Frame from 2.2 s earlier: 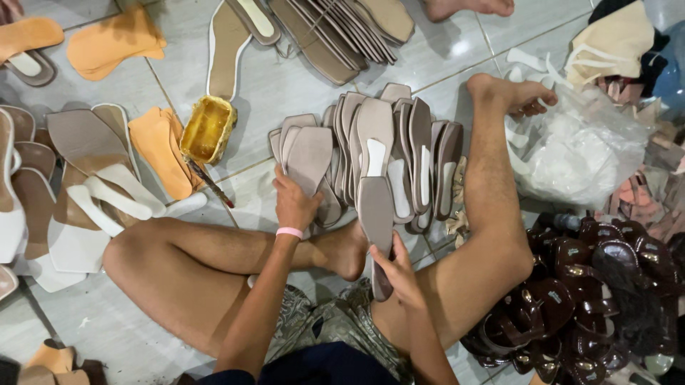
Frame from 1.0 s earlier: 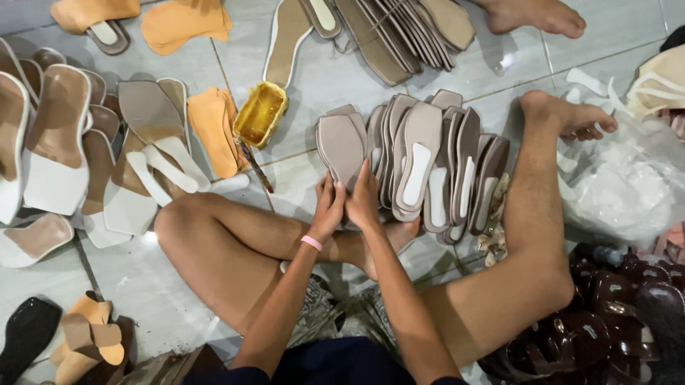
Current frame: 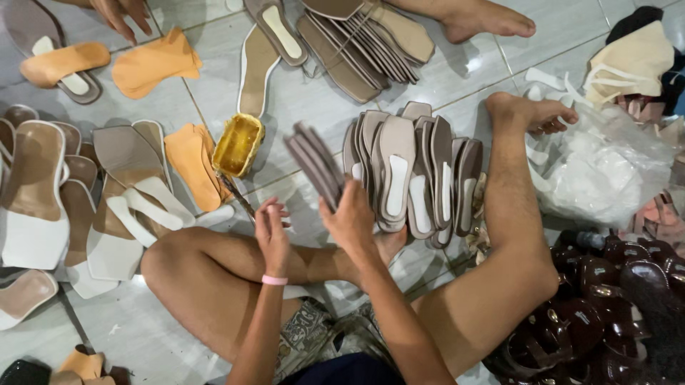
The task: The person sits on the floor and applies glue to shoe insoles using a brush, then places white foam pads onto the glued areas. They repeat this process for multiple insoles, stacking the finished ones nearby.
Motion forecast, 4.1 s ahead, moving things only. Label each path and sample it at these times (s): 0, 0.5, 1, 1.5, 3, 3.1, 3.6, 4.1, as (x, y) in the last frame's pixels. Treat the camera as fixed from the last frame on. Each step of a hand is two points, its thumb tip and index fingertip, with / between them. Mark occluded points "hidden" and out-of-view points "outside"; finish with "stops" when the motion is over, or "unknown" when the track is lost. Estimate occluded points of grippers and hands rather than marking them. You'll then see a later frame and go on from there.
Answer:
small stack of plain taupe insoles: (318, 169) (304, 190) (329, 203) (311, 181) (303, 191) stops
left hand: (273, 207)/(275, 196) (326, 197)/(312, 161) (366, 226)/(354, 177) (274, 214)/(270, 208) (261, 228)/(258, 224) (232, 233)/(226, 230) (249, 196)/(231, 202) (251, 194)/(240, 203)
right hand: (321, 201)/(344, 177) (307, 214)/(327, 193) (313, 221)/(333, 198) (316, 208)/(331, 183) (324, 246)/(333, 229) (323, 246)/(331, 230) (331, 242)/(334, 230) (334, 241)/(335, 232)

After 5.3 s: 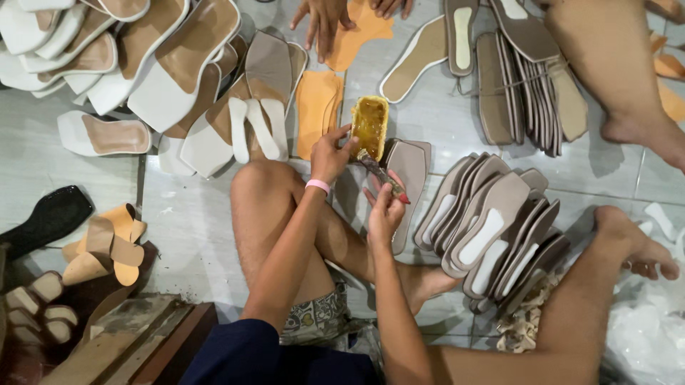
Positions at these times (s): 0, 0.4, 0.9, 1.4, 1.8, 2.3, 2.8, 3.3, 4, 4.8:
yellow glue tub: (369, 128) (371, 128) (375, 138) (377, 141) (376, 141) (374, 144) (374, 142) (375, 142) (377, 144) (386, 137)
glue brush with red tip: (382, 176) (393, 184) (392, 183) (448, 225) (419, 151) (391, 123) (401, 129) (438, 136) (382, 165) (402, 175)
left hand: (360, 135)/(351, 119) (363, 140)/(354, 115) (364, 140)/(364, 126) (368, 142)/(366, 123) (368, 150)/(353, 137) (371, 179)/(358, 134) (366, 178)/(358, 135) (370, 179)/(357, 135) (372, 175)/(357, 135) (363, 170)/(365, 133)
right hand: (388, 184)/(390, 172) (404, 196)/(405, 184) (405, 197)/(401, 185) (464, 240)/(459, 227) (425, 154)/(422, 140) (382, 125)/(388, 114) (395, 128)/(395, 124) (447, 134)/(445, 129) (381, 168)/(382, 158) (409, 178)/(409, 170)

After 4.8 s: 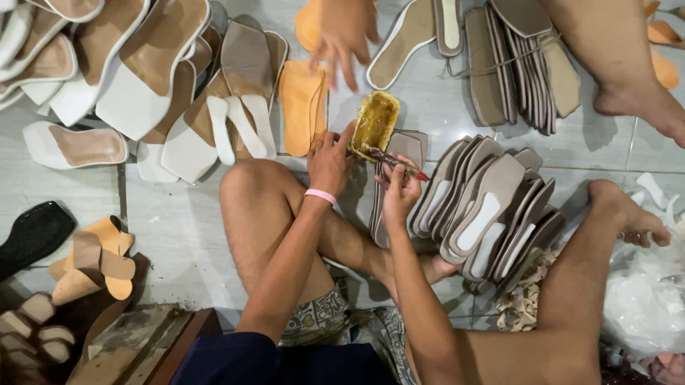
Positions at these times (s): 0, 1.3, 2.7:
glue brush with red tip: (394, 163) (455, 196) (398, 234)
left hand: (353, 160)/(352, 121) (348, 167)/(346, 161) (385, 180)/(391, 164)
right hand: (401, 165)/(400, 156) (468, 198)/(460, 191) (400, 237)/(397, 226)

